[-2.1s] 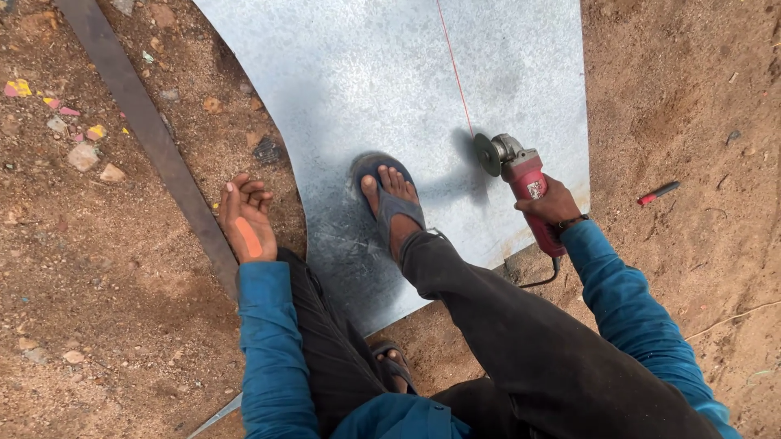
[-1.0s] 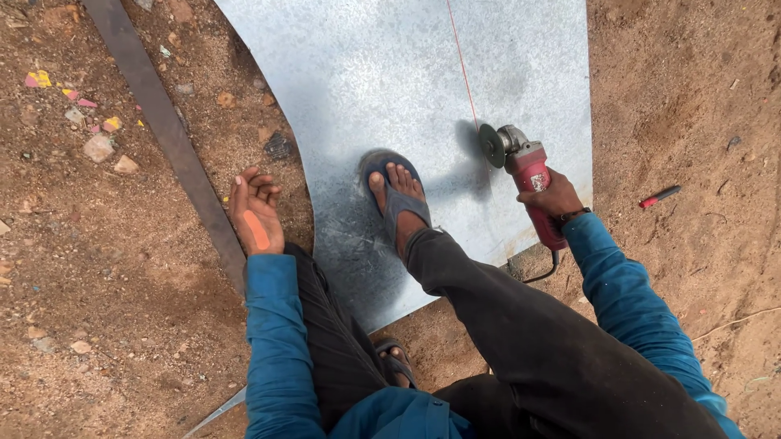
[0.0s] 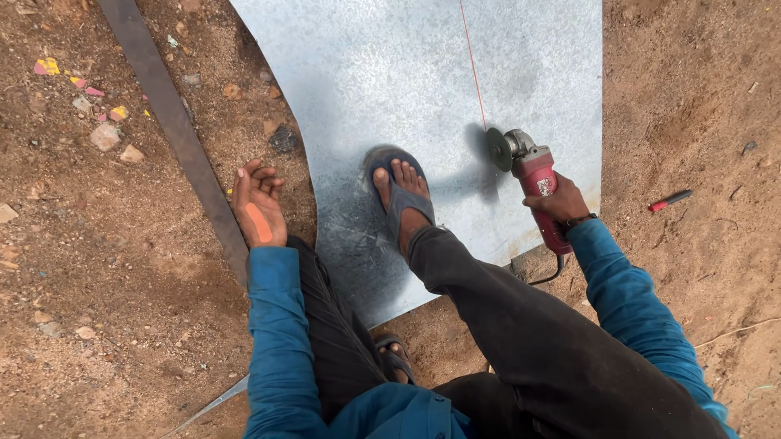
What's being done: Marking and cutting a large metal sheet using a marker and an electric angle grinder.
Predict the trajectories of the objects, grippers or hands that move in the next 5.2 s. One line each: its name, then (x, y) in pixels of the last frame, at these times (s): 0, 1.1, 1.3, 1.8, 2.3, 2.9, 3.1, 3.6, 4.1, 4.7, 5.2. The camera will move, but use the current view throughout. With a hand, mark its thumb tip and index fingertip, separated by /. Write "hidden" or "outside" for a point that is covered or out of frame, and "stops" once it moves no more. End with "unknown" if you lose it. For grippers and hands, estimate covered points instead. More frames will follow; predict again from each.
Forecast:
left hand: (237, 174)/(254, 166) (238, 175)/(255, 167) (239, 174)/(255, 166) (239, 173)/(255, 165) (240, 173)/(256, 165) (242, 171)/(258, 164) (253, 168)/(266, 166) (268, 166)/(278, 165) stops
right hand: (524, 205)/(538, 188) (522, 199)/(535, 182) (523, 203)/(537, 186) (521, 198)/(535, 181) (524, 198)/(536, 182) (521, 193)/(533, 176) (523, 195)/(536, 179) (522, 198)/(536, 181) (520, 192)/(535, 175) stops

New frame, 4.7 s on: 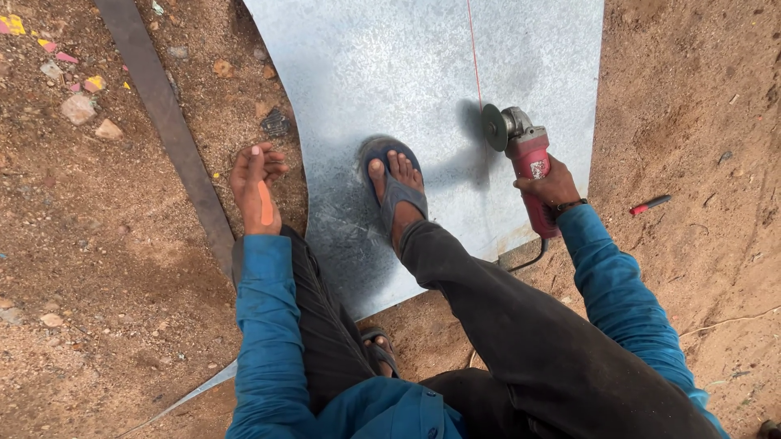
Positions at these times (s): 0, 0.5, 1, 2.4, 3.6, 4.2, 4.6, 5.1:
red electric angle grinder: (528, 159) (528, 159) (526, 156) (527, 149) stops
right hand: (517, 185)/(530, 168) (516, 184)/(530, 167) (514, 180)/(529, 164) (514, 175)/(528, 158) stops

